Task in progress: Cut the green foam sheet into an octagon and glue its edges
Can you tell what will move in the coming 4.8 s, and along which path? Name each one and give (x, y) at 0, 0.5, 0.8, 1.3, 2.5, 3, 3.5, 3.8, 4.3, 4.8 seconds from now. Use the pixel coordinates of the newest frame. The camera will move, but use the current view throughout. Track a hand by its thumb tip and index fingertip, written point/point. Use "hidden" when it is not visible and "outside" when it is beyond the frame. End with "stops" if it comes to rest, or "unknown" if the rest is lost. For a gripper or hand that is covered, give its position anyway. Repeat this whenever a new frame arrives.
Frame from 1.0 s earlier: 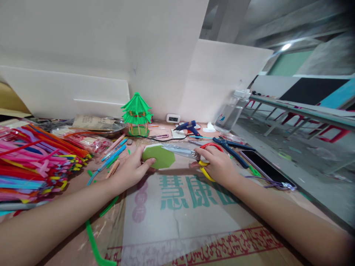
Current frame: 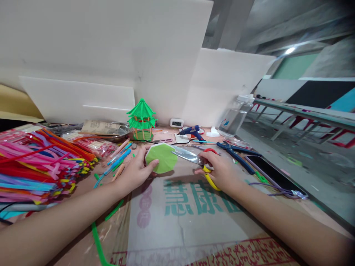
left hand: (159, 159)/(157, 150) (157, 158)/(156, 154) (157, 160)/(155, 156) (158, 163)/(156, 160) (157, 157)/(155, 154) (158, 158)/(154, 153) (159, 158)/(157, 155) (159, 159)/(159, 151) (157, 160)/(159, 155) (157, 162)/(159, 158)

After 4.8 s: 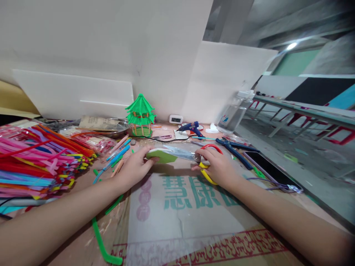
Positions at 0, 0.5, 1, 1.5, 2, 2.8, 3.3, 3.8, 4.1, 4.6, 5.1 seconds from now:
scissors with red and yellow handles: (196, 157) (197, 157) (200, 152) (199, 152) (199, 153) (200, 152) (199, 154) (197, 156) (197, 156) (197, 155) (202, 150)
left hand: (156, 157)/(158, 154) (158, 157)/(157, 153) (159, 155)/(157, 160) (157, 154)/(155, 149) (156, 152)/(155, 149) (157, 155)/(155, 150) (156, 153)/(156, 152) (155, 156)/(159, 153) (156, 156)/(159, 154) (155, 156)/(158, 154) (158, 153)/(154, 143)
right hand: (194, 165)/(195, 156) (194, 164)/(196, 156) (193, 160)/(198, 153) (193, 161)/(198, 154) (193, 161)/(198, 155) (195, 160)/(198, 151) (195, 161)/(198, 155) (194, 164)/(196, 156) (196, 162)/(196, 155) (196, 163)/(198, 155) (196, 157)/(200, 149)

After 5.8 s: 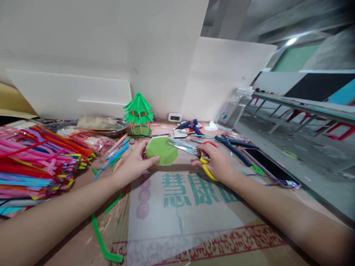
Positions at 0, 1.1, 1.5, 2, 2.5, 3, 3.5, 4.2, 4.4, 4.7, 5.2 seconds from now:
green and white foam octagon: (162, 151) (161, 158) (162, 159) (159, 154) (161, 158) (161, 159) (161, 159) (163, 161) (162, 161) (162, 160) (158, 154)
left hand: (161, 157)/(157, 145) (160, 159)/(158, 152) (161, 160)/(158, 153) (160, 155)/(158, 144) (160, 159)/(157, 153) (159, 160)/(156, 155) (160, 159)/(156, 155) (159, 161)/(160, 152) (159, 161)/(159, 152) (160, 160)/(158, 154) (156, 156)/(154, 155)

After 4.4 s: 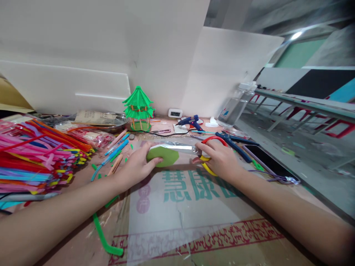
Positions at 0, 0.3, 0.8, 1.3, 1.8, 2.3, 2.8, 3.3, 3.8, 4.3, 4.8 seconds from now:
green and white foam octagon: (163, 157) (162, 155) (159, 149) (159, 151) (159, 152) (159, 150) (161, 153) stops

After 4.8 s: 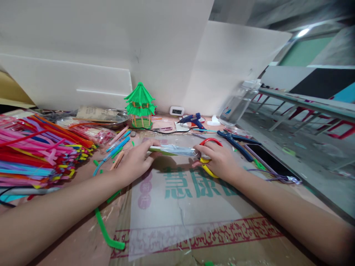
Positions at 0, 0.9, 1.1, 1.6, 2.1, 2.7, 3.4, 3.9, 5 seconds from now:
scissors with red and yellow handles: (196, 152) (199, 149) (198, 150) (198, 148) (203, 144) (201, 147) (198, 150) stops
left hand: (157, 153)/(161, 146) (161, 149)/(162, 143) (160, 149)/(161, 146) (161, 150)/(162, 147) (161, 147)/(159, 137) (160, 146)/(159, 138) (160, 149)/(159, 145) (159, 151)/(158, 147) (158, 151)/(158, 147)
right hand: (193, 159)/(194, 150) (194, 157)/(196, 145) (193, 159)/(196, 147) (193, 158)/(196, 146) (195, 150)/(200, 140) (193, 156)/(196, 145) (192, 160)/(194, 149) stops

